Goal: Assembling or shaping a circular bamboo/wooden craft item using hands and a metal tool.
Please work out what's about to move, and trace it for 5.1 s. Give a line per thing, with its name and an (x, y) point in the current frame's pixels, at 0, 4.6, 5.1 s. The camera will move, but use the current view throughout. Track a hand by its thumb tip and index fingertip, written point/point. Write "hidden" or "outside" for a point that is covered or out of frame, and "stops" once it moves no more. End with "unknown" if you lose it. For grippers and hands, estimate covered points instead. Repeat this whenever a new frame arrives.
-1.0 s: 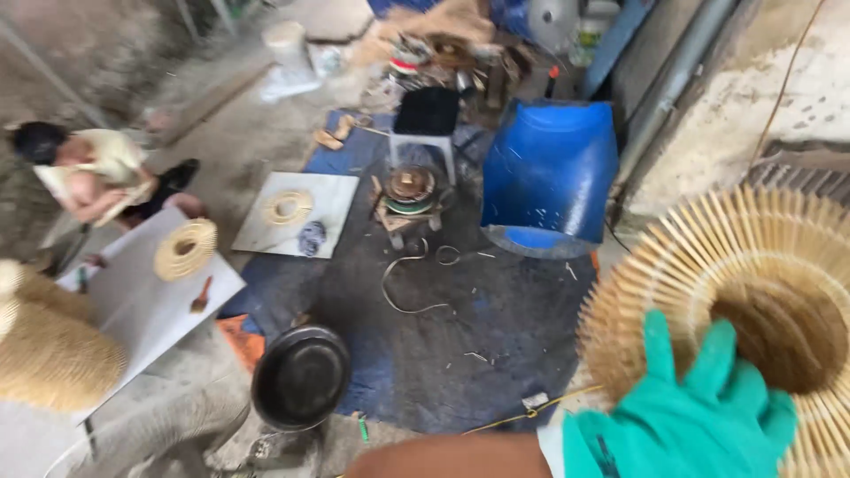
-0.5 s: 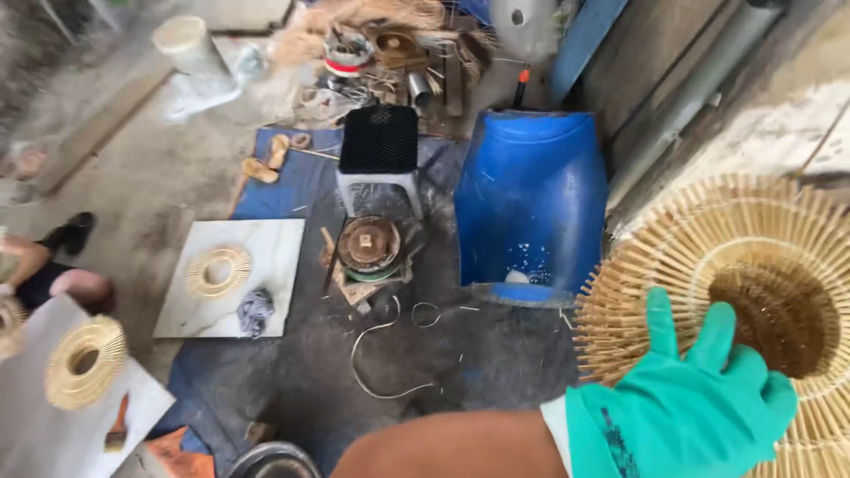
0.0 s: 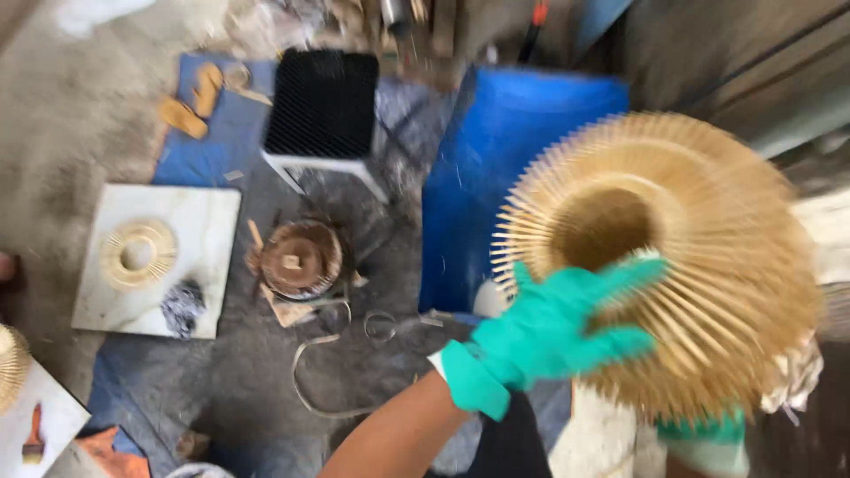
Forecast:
stack of bamboo spoke rings: (657, 266) (482, 293) (482, 293)

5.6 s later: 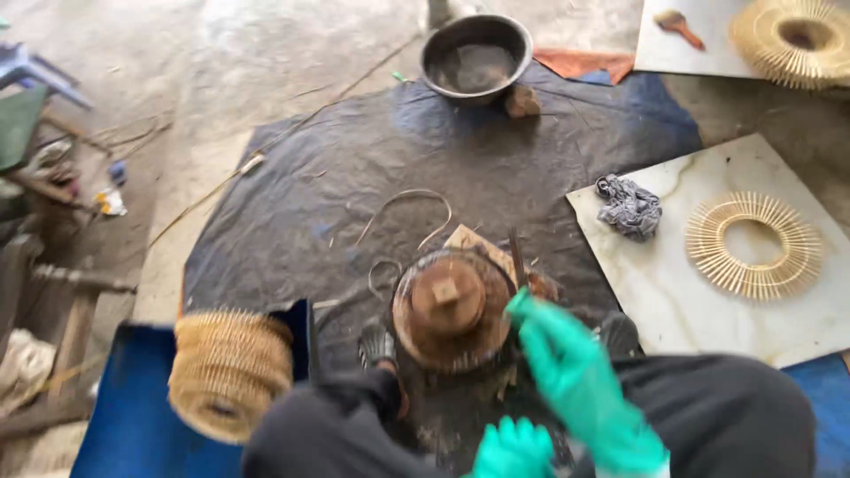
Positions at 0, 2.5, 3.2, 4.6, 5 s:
single bamboo spoke ring: hidden (190, 420) (194, 329) (446, 221) (462, 228)
long flat metal bar tool: (519, 272) hidden hidden (578, 411) (549, 403)
left hand: (523, 452)/(518, 430) (227, 424)/(187, 438) (151, 425)/(137, 409) (391, 276)/(380, 256) (399, 294)/(391, 269)

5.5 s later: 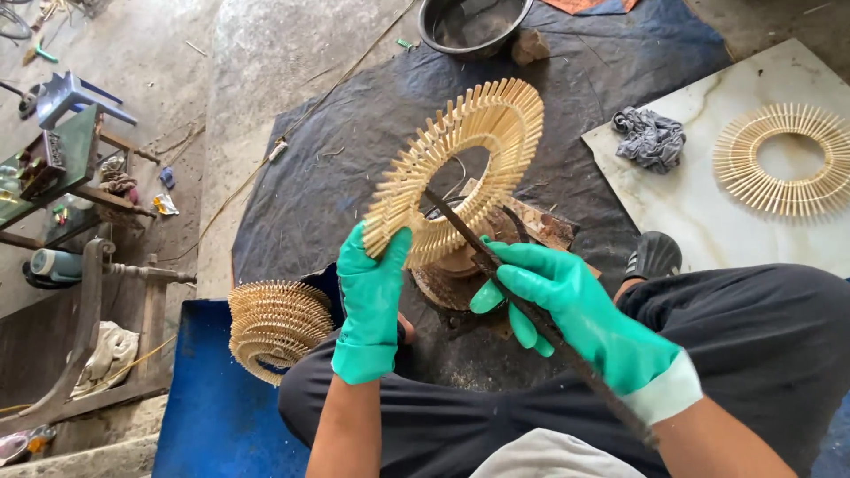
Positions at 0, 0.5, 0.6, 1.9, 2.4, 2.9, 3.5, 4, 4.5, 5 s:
single bamboo spoke ring: (456, 175) (452, 169) (455, 176) (455, 170) (444, 157) (449, 169) (464, 161) (443, 164) (444, 154) (453, 155)
long flat metal bar tool: (538, 316) (559, 336) (547, 327) (550, 317) (561, 338) (543, 332) (552, 314) (566, 340) (553, 320) (541, 303)

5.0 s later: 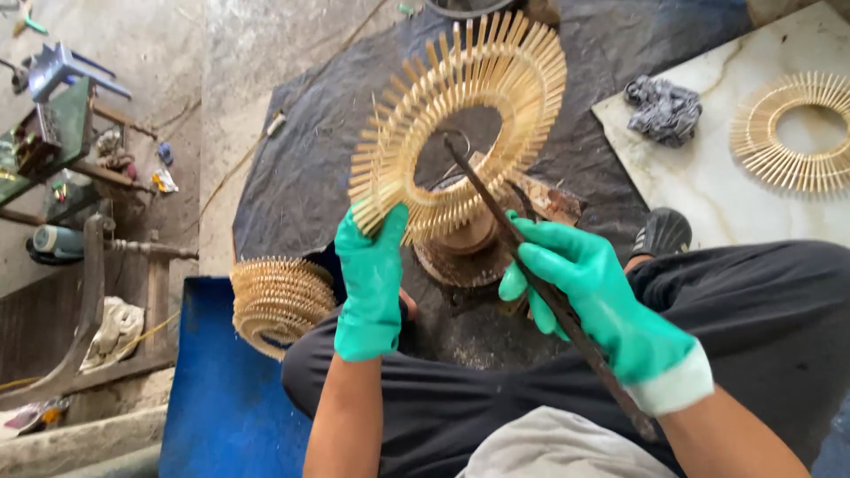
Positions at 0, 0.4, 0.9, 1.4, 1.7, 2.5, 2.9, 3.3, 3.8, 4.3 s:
single bamboo spoke ring: (457, 134) (461, 156) (462, 148) (454, 125) (454, 143) (455, 135) (459, 148) (465, 142) (465, 142) (455, 155)
long flat metal bar tool: (547, 288) (561, 317) (553, 310) (550, 287) (555, 316) (578, 322) (585, 325) (557, 305) (551, 320) (560, 329)

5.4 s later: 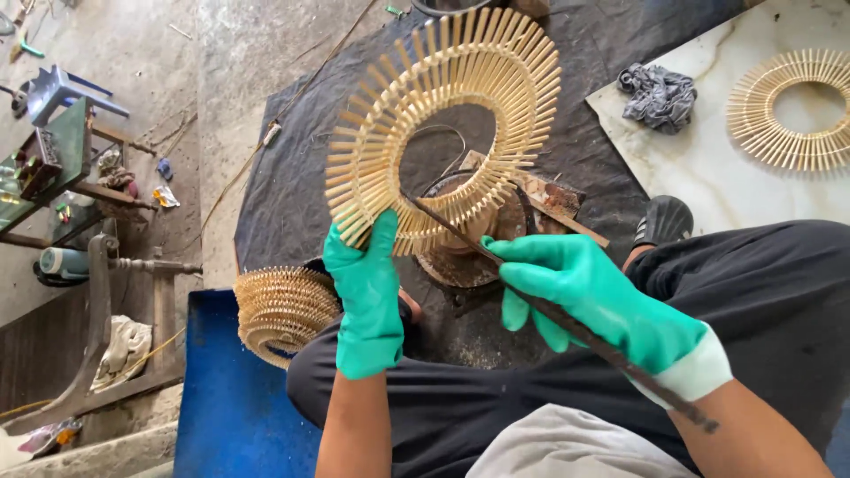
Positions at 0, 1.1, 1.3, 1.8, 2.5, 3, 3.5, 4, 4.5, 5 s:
long flat metal bar tool: (558, 315) (570, 322) (569, 325) (557, 309) (560, 316) (581, 315) (566, 319) (561, 321) (572, 320) (579, 326)

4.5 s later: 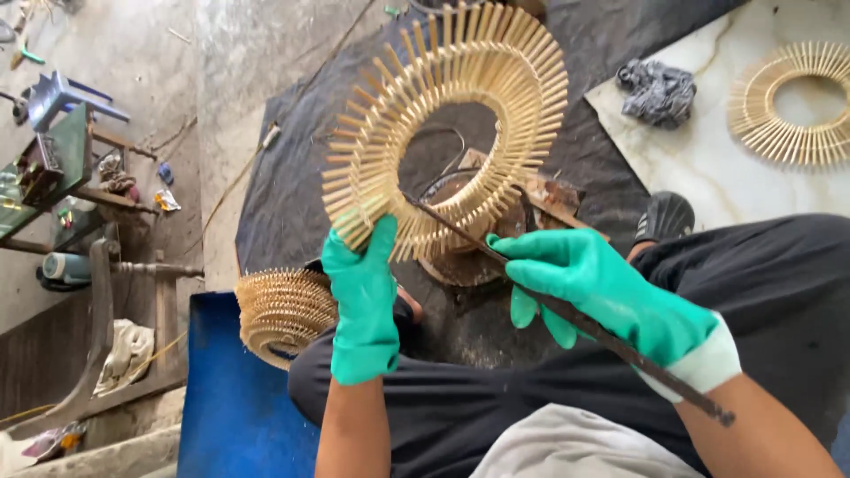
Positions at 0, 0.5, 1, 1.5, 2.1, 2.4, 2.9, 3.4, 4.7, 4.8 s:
single bamboo spoke ring: (446, 138) (439, 130) (418, 141) (468, 219) (473, 219) (468, 219) (465, 214) (470, 217) (473, 237) (470, 222)
long flat metal bar tool: (568, 312) (575, 317) (605, 297) (582, 225) (561, 183) (556, 183) (556, 191) (612, 202) (605, 282) (596, 268)
round wooden turntable jig: (469, 239) (469, 239) (469, 239) (469, 239) (469, 239) (469, 239) (469, 239) (483, 221) (486, 241) (479, 228)
left hand: (388, 217)/(372, 197) (391, 218)/(372, 198) (372, 224)/(356, 208) (454, 287)/(450, 253) (421, 252)/(412, 243) (420, 252)/(410, 241) (492, 225)/(458, 183) (490, 237)/(462, 192) (481, 252)/(467, 204) (481, 250)/(463, 205)
right hand: (517, 260)/(490, 243) (517, 242)/(492, 226) (546, 234)/(523, 209) (547, 191)/(552, 204) (534, 191)/(540, 192) (531, 189)/(539, 191) (531, 183)/(538, 190) (598, 142)/(589, 143) (585, 230)/(576, 230) (573, 226)/(564, 222)

